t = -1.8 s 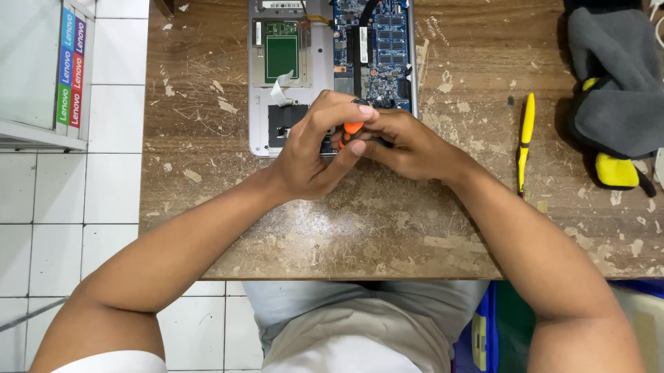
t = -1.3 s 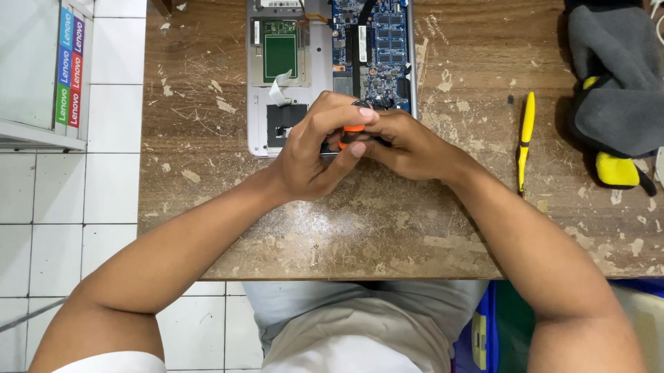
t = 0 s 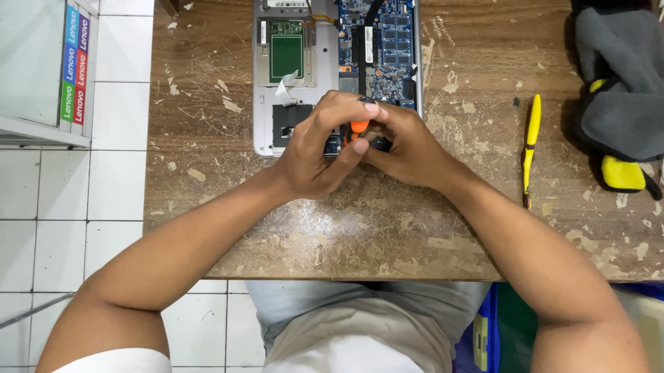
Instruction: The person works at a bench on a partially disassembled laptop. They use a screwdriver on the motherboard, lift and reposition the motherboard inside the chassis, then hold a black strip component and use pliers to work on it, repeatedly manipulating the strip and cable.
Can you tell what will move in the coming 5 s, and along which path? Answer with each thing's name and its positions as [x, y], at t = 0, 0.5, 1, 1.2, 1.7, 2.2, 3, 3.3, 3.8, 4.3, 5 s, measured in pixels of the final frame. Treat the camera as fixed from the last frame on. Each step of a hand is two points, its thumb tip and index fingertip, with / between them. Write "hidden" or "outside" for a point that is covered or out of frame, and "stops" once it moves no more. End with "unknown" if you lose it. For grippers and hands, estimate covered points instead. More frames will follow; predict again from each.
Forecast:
left hand: [366, 141]/[378, 108] [364, 138]/[377, 106] [363, 139]/[376, 104] [363, 139]/[374, 102] [365, 140]/[376, 104] [365, 140]/[378, 105] [362, 138]/[377, 105] [350, 133]/[376, 104] stops

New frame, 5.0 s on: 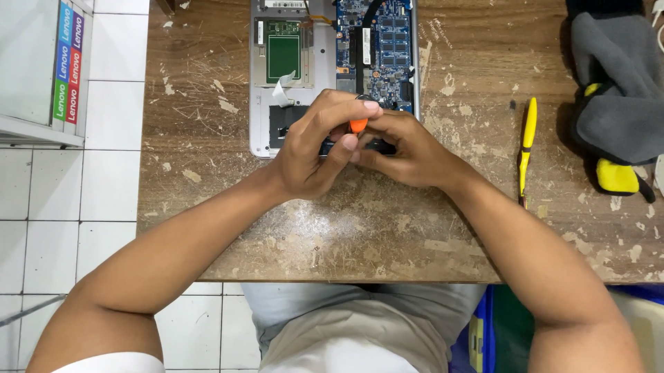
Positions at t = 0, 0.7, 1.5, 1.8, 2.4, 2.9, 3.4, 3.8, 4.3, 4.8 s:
orange and black screwdriver: [358, 125] [356, 121] [358, 125] [357, 122] [360, 124] [358, 119] [359, 107] [380, 82] [408, 89] [412, 87]
left hand: [352, 136]/[376, 101] [350, 134]/[373, 101] [351, 137]/[376, 104] [349, 136]/[374, 104] [350, 138]/[376, 105] [348, 135]/[372, 97] [336, 113]/[351, 72] [340, 108]/[336, 123] [349, 137]/[338, 142] [345, 138]/[340, 141]
right hand: [354, 156]/[341, 137] [352, 147]/[344, 132] [345, 156]/[336, 135] [358, 147]/[343, 142] [347, 145]/[330, 144] [352, 142]/[335, 142] [353, 142]/[349, 142] [362, 123]/[360, 111] [374, 109]/[377, 100] [378, 105]/[382, 96]

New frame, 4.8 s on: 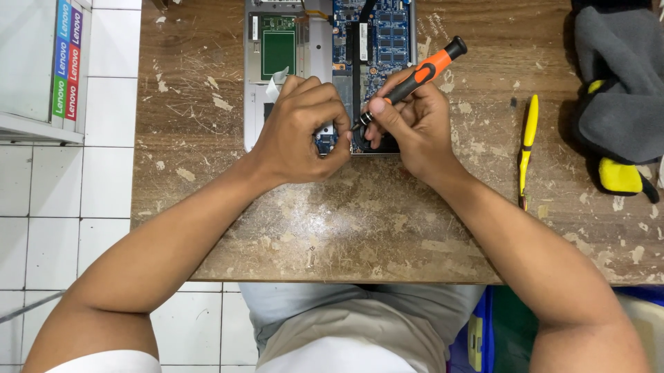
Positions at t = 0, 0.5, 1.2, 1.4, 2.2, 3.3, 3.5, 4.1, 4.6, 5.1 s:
orange and black screwdriver: [411, 83] [410, 83] [402, 89] [401, 89] [412, 89] [415, 103] [406, 124] [354, 197] [299, 208] [326, 201]
silver laptop chassis: [329, 49] [329, 49] [329, 49] [329, 49] [329, 49] [328, 45] [327, 57] [330, 94] [357, 103] [365, 109]
blue motherboard with fans: [371, 42] [371, 42] [371, 42] [371, 42] [371, 42] [370, 41] [369, 58] [366, 109] [363, 130] [362, 145]
left hand: [343, 135]/[337, 138] [343, 124]/[342, 125] [319, 79]/[300, 11] [325, 85]/[310, 52] [360, 165]/[382, 142] [349, 174]/[371, 161] [343, 179]/[350, 183] [335, 132]/[337, 117] [347, 151]/[344, 131] [339, 165]/[356, 124]
right hand: [376, 101]/[380, 92] [374, 103]/[379, 95] [364, 119]/[374, 115] [363, 119]/[373, 116] [382, 106]/[383, 110] [433, 117]/[413, 100] [412, 140]/[421, 129] [360, 196]/[364, 182] [318, 193]/[320, 191] [326, 195]/[335, 186]

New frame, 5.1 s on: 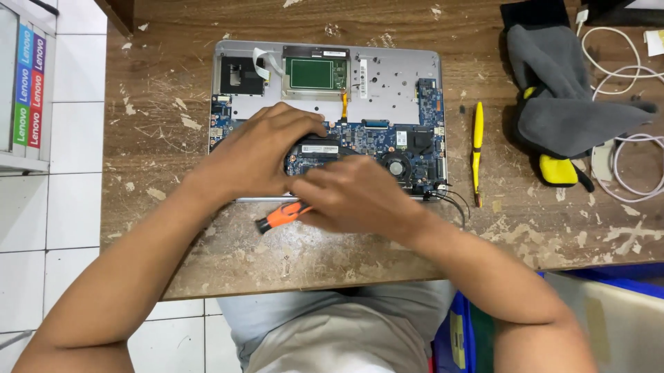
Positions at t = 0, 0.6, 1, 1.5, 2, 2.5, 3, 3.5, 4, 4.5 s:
orange and black screwdriver: [297, 209] [459, 121] [450, 128] stops
left hand: [309, 176]/[322, 136] [315, 214]/[334, 127] [312, 215]/[338, 127] [313, 217]/[340, 131] [313, 218]/[330, 136] [320, 215]/[314, 118] [322, 214]/[319, 117] [313, 154]/[308, 117] [270, 118]/[291, 106] [223, 102]/[231, 99]
right hand: [297, 204]/[305, 195] [453, 114]/[474, 138] [448, 112]/[470, 130] [356, 150]/[363, 119] [339, 186]/[334, 117] [344, 193]/[329, 121] [338, 199]/[325, 116] [338, 197]/[310, 132] [299, 203]/[275, 114] [290, 152]/[287, 115]

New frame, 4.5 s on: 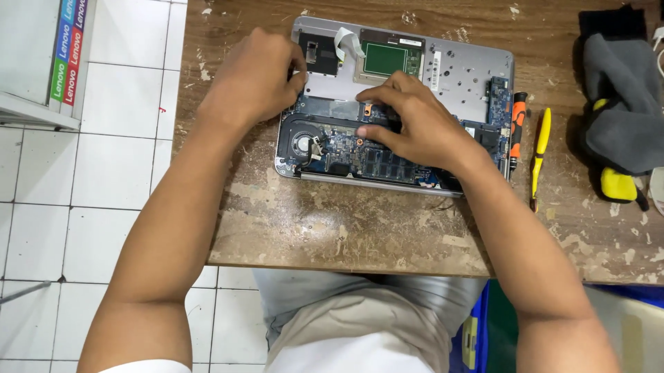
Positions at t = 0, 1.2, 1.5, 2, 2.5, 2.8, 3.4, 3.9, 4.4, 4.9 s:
blue motherboard with fans: [394, 142] [392, 139] [390, 140] [392, 139] [390, 138] [390, 137] [392, 138] [392, 135] [394, 134] [398, 124]
left hand: [297, 79]/[304, 76] [305, 69]/[307, 72] [306, 74]/[308, 70] [309, 63]/[310, 64] [325, 70]/[318, 70] [330, 71]/[318, 72] [334, 69]/[321, 72] [334, 68]/[320, 70] [306, 15]/[316, 50] [294, 2]/[362, 68]
right hand: [360, 135]/[359, 98] [370, 106]/[361, 96] [371, 168]/[360, 97] [386, 188]/[369, 105] [392, 167]/[377, 107] [401, 179]/[378, 111] [371, 163]/[364, 105] [357, 184]/[354, 101] [365, 179]/[365, 101] [370, 178]/[383, 102]

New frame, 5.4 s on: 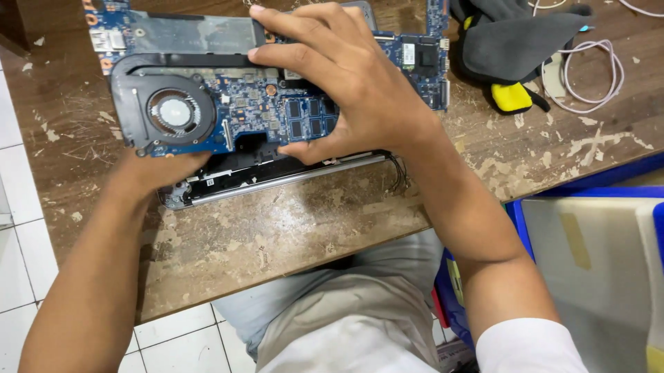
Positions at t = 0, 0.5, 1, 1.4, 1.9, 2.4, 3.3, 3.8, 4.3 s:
silver laptop chassis: [265, 107] [266, 105] [266, 106] [266, 105] [265, 106] [250, 117] [271, 124] [270, 116] [263, 106]
blue motherboard with fans: [293, 81] [343, 76] [348, 85] [348, 85] [353, 83] [356, 83] hidden hidden [262, 12]
left hand: [242, 141]/[244, 107] [303, 223]/[299, 143] [300, 189]/[300, 129] [300, 186]/[301, 130] [297, 188]/[299, 134] [284, 209]/[287, 145] [297, 217]/[295, 157] [302, 205]/[299, 150] [293, 194]/[293, 139]
right hand: [275, 151]/[256, 58] [319, 136]/[296, 50] [321, 141]/[302, 67] [320, 148]/[303, 71] [329, 142]/[310, 69] [336, 139]/[316, 67] unknown

